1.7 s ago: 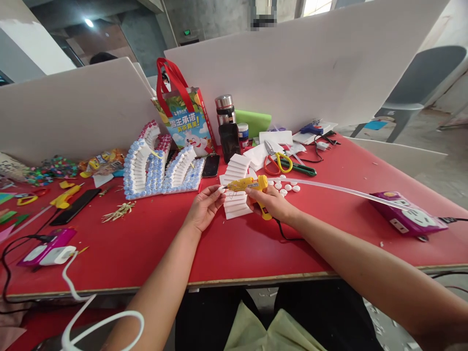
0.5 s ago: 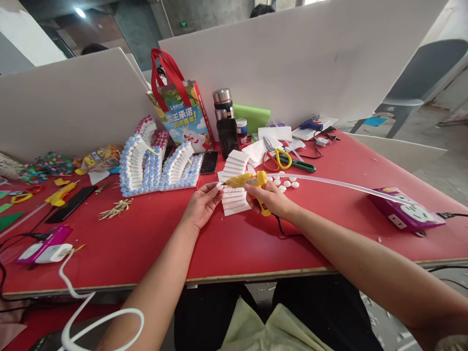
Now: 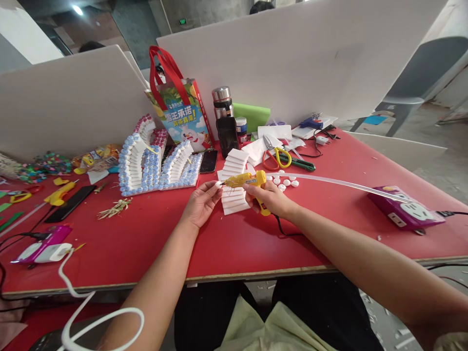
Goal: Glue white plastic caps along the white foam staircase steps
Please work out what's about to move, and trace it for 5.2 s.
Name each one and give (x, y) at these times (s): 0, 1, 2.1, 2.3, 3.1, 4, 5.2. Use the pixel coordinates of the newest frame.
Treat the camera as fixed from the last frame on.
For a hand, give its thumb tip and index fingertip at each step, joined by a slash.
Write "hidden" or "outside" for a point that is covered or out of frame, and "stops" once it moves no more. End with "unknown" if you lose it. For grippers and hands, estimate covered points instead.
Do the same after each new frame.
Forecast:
yellow hot glue gun: (249, 180) (250, 179) (261, 168) (261, 168) (260, 171) (261, 169) (268, 161)
white plastic cap: (219, 184) (218, 184) (223, 203) (223, 209) stops
left hand: (218, 186)/(216, 183) (218, 186)/(216, 182) (228, 210)/(229, 202) (229, 213)/(229, 207) (228, 213)/(230, 206) (226, 211)/(233, 209) (207, 210)/(219, 206)
right hand: (242, 185)/(252, 204) (243, 183)/(253, 203) (255, 171)/(255, 187) (254, 171)/(255, 187) (253, 174)/(255, 189) (254, 173)/(256, 187) (261, 166)/(261, 178)

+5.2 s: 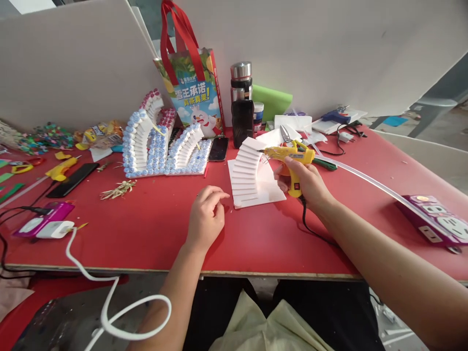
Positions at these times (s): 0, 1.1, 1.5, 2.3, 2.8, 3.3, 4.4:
yellow hot glue gun: (294, 154) (346, 137) (331, 142) (293, 166) stops
white plastic cap: hidden (298, 187) (274, 174) (249, 167) stops
left hand: (218, 201)/(231, 199) (296, 188)/(302, 186) (280, 179)/(278, 170) (249, 169)/(249, 165) stops
right hand: (286, 159)/(282, 172) (335, 135)/(324, 153) (322, 143)/(312, 160) (286, 171)/(291, 192) stops

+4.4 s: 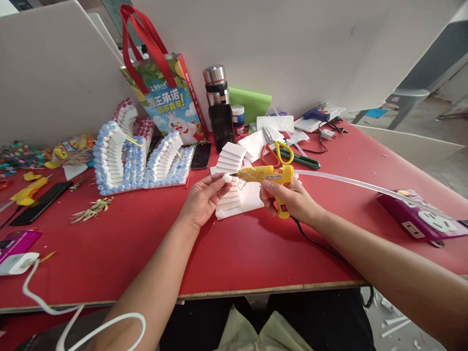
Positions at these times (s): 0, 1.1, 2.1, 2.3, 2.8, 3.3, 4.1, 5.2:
yellow hot glue gun: (270, 175) (269, 175) (275, 172) (277, 169) stops
white plastic cap: (227, 177) (227, 177) (220, 180) (212, 192) (217, 204) stops
left hand: (227, 180)/(226, 175) (227, 180)/(226, 175) (222, 185)/(220, 177) (215, 196)/(215, 188) (217, 206)/(218, 202) (218, 207)/(220, 203) (219, 206)/(221, 203) (220, 202)/(222, 204)
right hand: (263, 182)/(270, 202) (262, 183)/(272, 204) (268, 178)/(273, 197) (269, 176)/(275, 195) (270, 175)/(274, 193) (270, 175)/(274, 193) (269, 177)/(274, 195) (270, 174)/(269, 188)

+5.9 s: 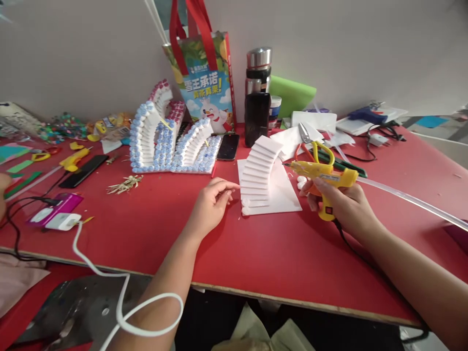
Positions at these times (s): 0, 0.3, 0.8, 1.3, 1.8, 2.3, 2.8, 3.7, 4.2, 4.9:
yellow hot glue gun: (325, 175) (317, 179) (304, 182) (304, 180) (304, 180) (305, 183) (303, 181) (307, 180) (308, 177) (317, 169)
left hand: (231, 190)/(239, 189) (232, 194)/(235, 194) (247, 205)/(241, 203) (245, 204)/(244, 205) (247, 203)/(244, 204) (234, 223)/(236, 197) (232, 226)/(245, 203) (238, 211)/(233, 186) (246, 222)/(238, 183) (247, 205)/(242, 172)
right hand: (315, 180)/(307, 191) (311, 186)/(299, 189) (299, 190)/(290, 191) (298, 188)/(288, 192) (299, 188)/(289, 192) (300, 191)/(292, 195) (299, 190)/(292, 194) (304, 187)/(294, 195) (305, 183)/(294, 195) (314, 176)/(302, 187)

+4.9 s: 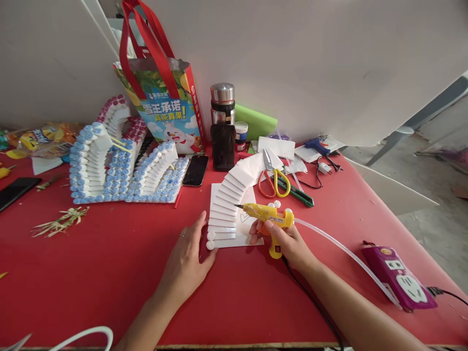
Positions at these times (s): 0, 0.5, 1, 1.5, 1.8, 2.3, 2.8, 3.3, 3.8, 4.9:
yellow hot glue gun: (271, 214) (305, 196) (299, 197) (296, 199) (294, 200) (266, 203) (259, 215) stops
white plastic cap: hidden hidden hidden (274, 217) (241, 208) (212, 202) (216, 203) (219, 205) stops
left hand: (211, 244)/(205, 213) (215, 239)/(210, 208) (259, 228)/(268, 227) (270, 226)/(275, 228) (244, 213)/(244, 205) (213, 205)/(213, 195) (217, 208)/(219, 196) (218, 208)/(220, 201) stops
right hand: (268, 222)/(259, 231) (300, 200)/(288, 204) (295, 201)/(283, 207) (291, 204)/(279, 210) (289, 204)/(278, 211) (260, 209)/(252, 215) (250, 222)/(247, 234) (250, 222)/(251, 241) (250, 221)/(253, 243) (249, 222)/(255, 246)

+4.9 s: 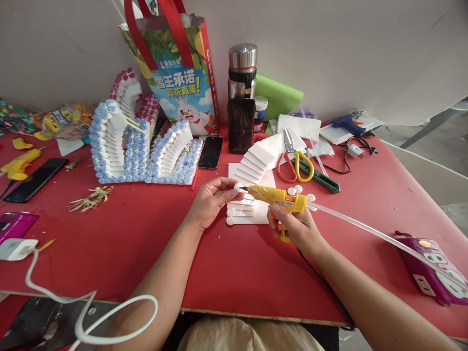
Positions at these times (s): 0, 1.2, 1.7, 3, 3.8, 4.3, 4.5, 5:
yellow hot glue gun: (281, 199) (283, 198) (283, 198) (283, 198) (282, 199) (293, 191) stops
white plastic cap: (238, 187) (239, 188) (239, 188) (237, 187) (238, 187) (230, 202) stops
left hand: (239, 191)/(238, 183) (238, 191)/(238, 183) (238, 192)/(238, 183) (237, 190)/(237, 183) (240, 191)/(236, 184) (233, 204)/(234, 198) (231, 205)/(234, 201) (230, 203)/(232, 200)
right hand: (272, 205)/(277, 229) (274, 204)/(278, 226) (274, 204)/(280, 230) (274, 204)/(281, 231) (275, 206)/(279, 229) (284, 197)/(280, 212) stops

